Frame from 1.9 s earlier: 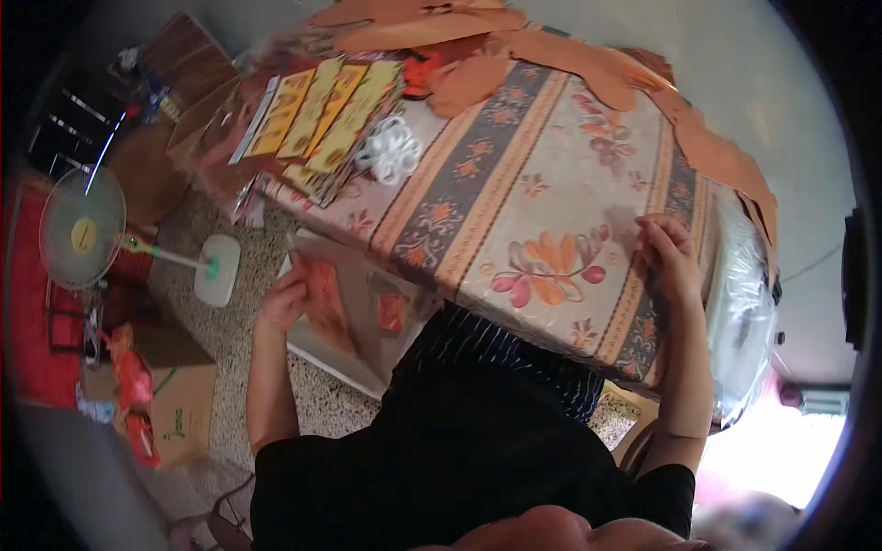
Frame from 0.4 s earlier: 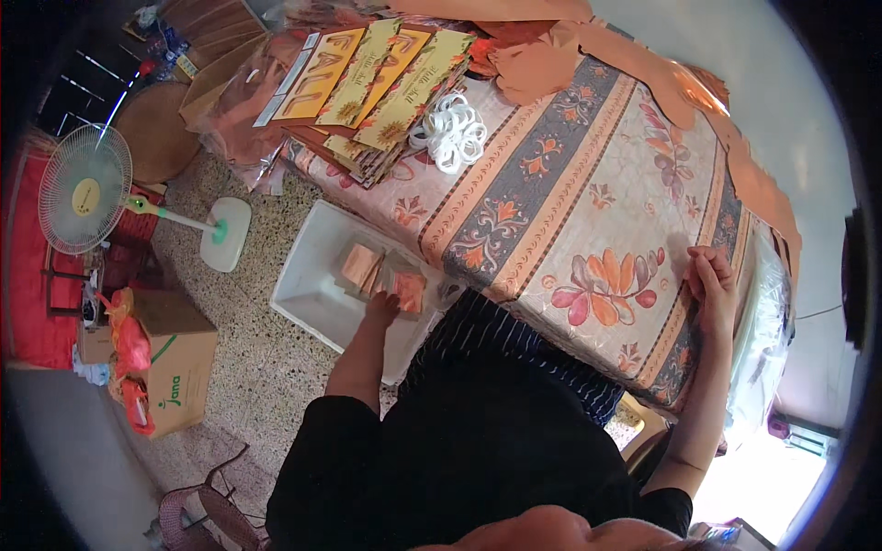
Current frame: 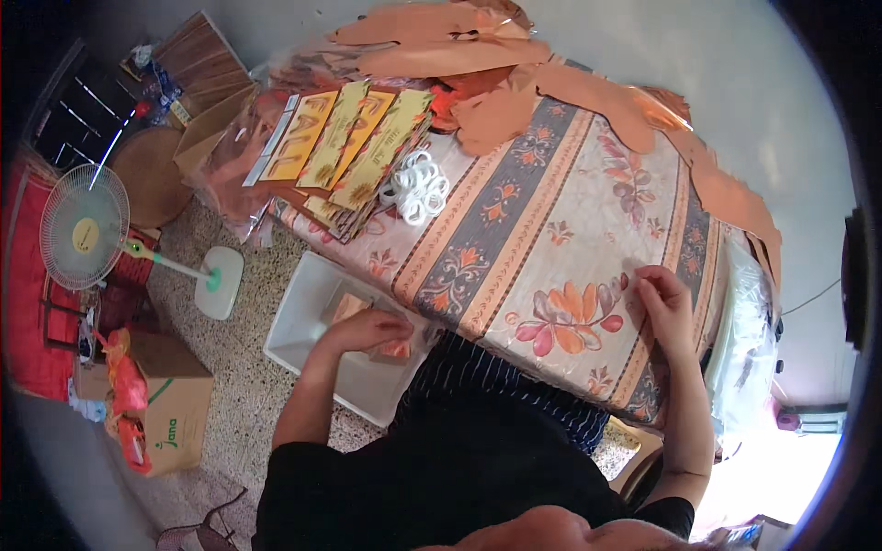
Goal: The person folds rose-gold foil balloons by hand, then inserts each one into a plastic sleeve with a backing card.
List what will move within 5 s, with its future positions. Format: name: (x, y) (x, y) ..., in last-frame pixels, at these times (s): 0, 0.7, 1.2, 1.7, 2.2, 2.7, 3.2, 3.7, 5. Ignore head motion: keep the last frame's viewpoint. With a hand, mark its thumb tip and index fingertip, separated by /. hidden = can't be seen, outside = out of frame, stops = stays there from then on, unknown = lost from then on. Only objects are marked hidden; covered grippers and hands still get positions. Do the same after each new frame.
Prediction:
rose-gold foil letter A balloon: (478, 74) (471, 70) (479, 52) (625, 76) (624, 281) (578, 289) (598, 252) (574, 262) (596, 265)
rose-gold foil letter L balloon: (606, 102) (606, 102) (606, 102) (606, 102) (606, 102) (606, 102) (606, 102) (606, 104) (642, 91)
left hand: (406, 336)/(405, 329) (445, 66)/(445, 60) (445, 2)/(431, 0) outside (458, 214)/(452, 222) (491, 257)/(478, 231) (567, 238)/(578, 201) (560, 262)/(574, 216) (565, 254)/(578, 208)
right hand: (642, 280)/(638, 272) (559, 226)/(558, 213) (557, 229)/(559, 212) (612, 168)/(571, 180) (725, 404)/(729, 402) (626, 297)/(635, 261) (665, 182)/(668, 178) (537, 105)/(543, 97) (656, 36)/(656, 37)

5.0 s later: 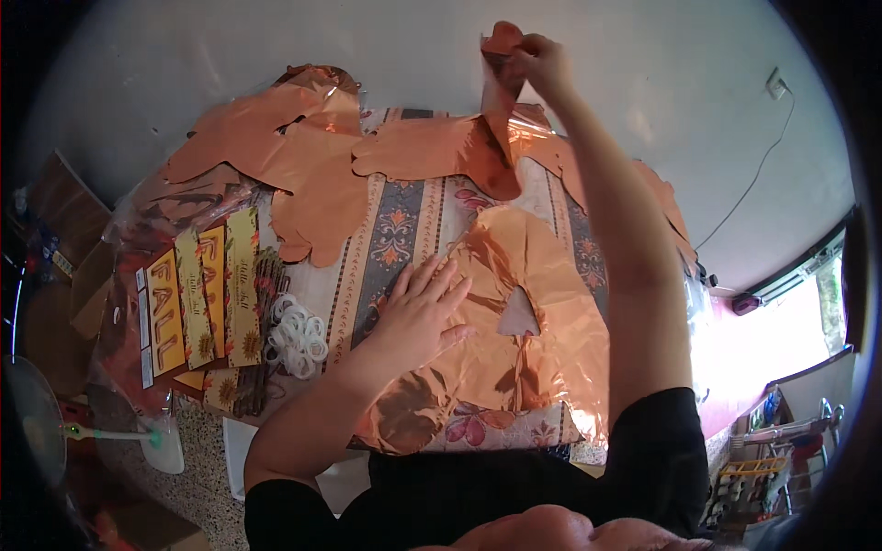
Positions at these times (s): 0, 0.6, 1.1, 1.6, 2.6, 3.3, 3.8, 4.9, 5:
rose-gold foil letter A balloon: (503, 324) (501, 326) (501, 326) (501, 326) (501, 326) (430, 342) (432, 350) (428, 362) (426, 362)
rose-gold foil letter L balloon: (499, 117) (629, 72) (559, 204) (515, 308) (517, 323) (518, 321) (521, 328) (519, 338) (519, 339)
left hand: (468, 329)/(466, 279) (462, 317)/(459, 268) (459, 314)/(452, 263) (444, 290)/(436, 241) (428, 284)/(420, 237) (445, 266)/(437, 221) (457, 291)/(456, 240) (458, 299)/(464, 259) (457, 299)/(461, 256)
right hand: (504, 56)/(504, 55) (717, 8)/outside (591, 255)/(578, 241) (536, 443)/(532, 431) (524, 319)/(532, 280) (521, 279)/(529, 234) (502, 294)/(511, 243) unknown

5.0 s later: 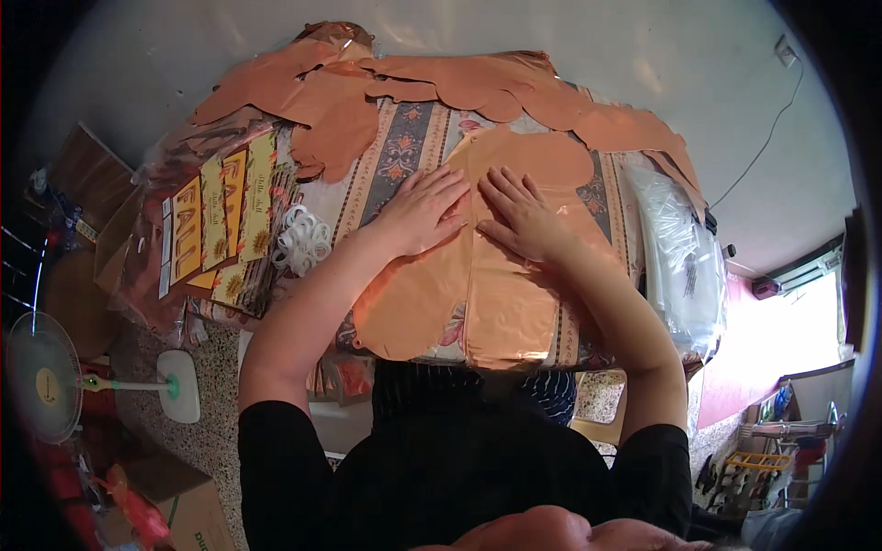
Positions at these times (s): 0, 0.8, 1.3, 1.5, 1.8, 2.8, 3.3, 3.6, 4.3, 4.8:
left hand: (460, 218)/(465, 179) (460, 219)/(461, 187) (460, 200)/(466, 178) (469, 203)/(476, 179) (469, 214)/(478, 172) (466, 217)/(468, 181) (465, 224)/(467, 185) stops

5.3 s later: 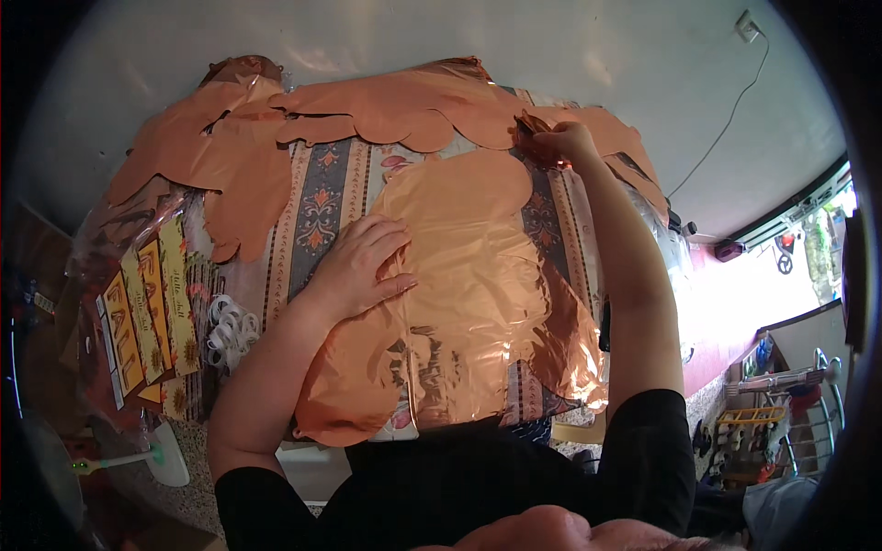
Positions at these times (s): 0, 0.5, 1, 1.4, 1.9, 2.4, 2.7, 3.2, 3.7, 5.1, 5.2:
rose-gold foil letter L balloon: (576, 132) (586, 136) (671, 71) (658, 26) (671, 70) (616, 57) (488, 184) (485, 273) (493, 290) (461, 301) (462, 301)
right hand: (539, 137)/(550, 142) (537, 142)/(549, 137) (702, 37)/(696, 31) outside unknown

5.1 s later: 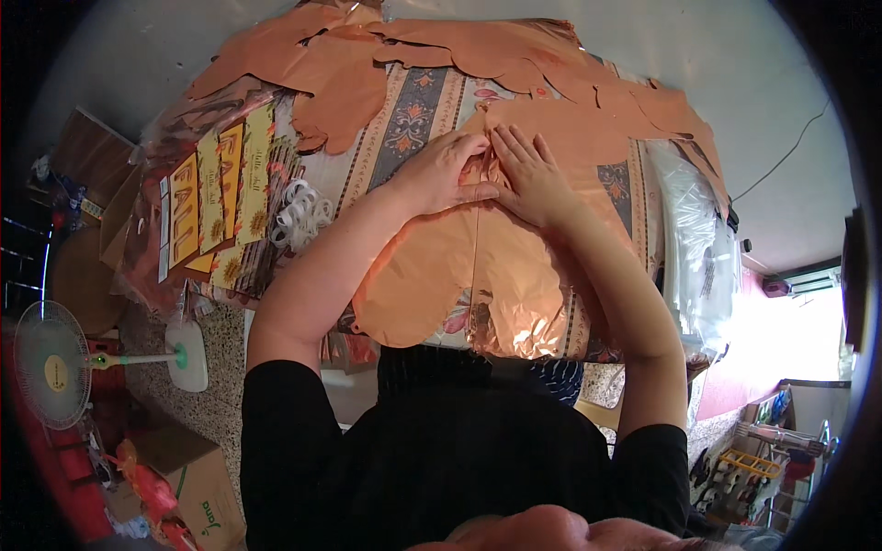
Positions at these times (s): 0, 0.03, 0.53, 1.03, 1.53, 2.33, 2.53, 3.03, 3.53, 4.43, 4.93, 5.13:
rose-gold foil letter A balloon: (427, 269) (427, 269) (427, 269) (427, 269) (427, 269) (430, 247) (430, 246) (430, 248) (431, 240) (438, 245) (455, 249) (458, 253)
rose-gold foil letter L balloon: (528, 227) (528, 228) (529, 225) (530, 222) (530, 222) (530, 222) (530, 222) (530, 222) (530, 222) (530, 222) (543, 212) (552, 213)
left hand: (495, 193)/(486, 143) (495, 193)/(485, 142) (472, 167)/(479, 145) (470, 171)/(475, 155) (461, 181)/(469, 152) (465, 138)/(470, 124) (466, 135)/(470, 123) (463, 141)/(471, 124) (466, 133)/(473, 119) (509, 121)/(506, 129) (537, 156)/(532, 147) (546, 179)/(547, 164)

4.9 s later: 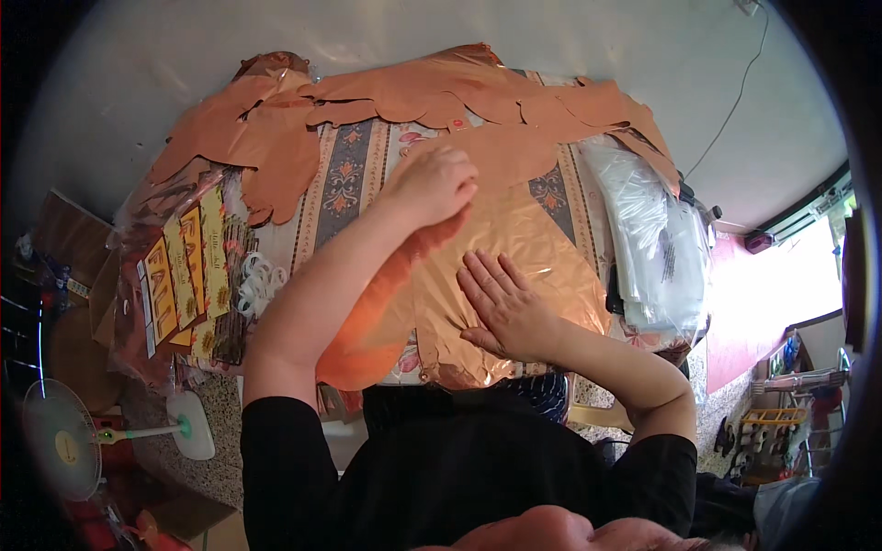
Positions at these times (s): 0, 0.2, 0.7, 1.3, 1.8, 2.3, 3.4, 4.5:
rose-gold foil letter A balloon: (402, 292) (406, 295) (451, 279) (465, 280) (444, 306) (448, 287) (441, 299) (433, 283)
rose-gold foil letter L balloon: (475, 241) (480, 241) (480, 246) (477, 250) (477, 224) (459, 217) (458, 241) (455, 227)
left hand: (469, 186)/(464, 177) (482, 206)/(481, 191) (482, 209)/(484, 188) (483, 210)/(488, 186) (460, 200)/(474, 180) (465, 189)/(472, 168) (462, 197)/(465, 190) (468, 181)/(472, 173)

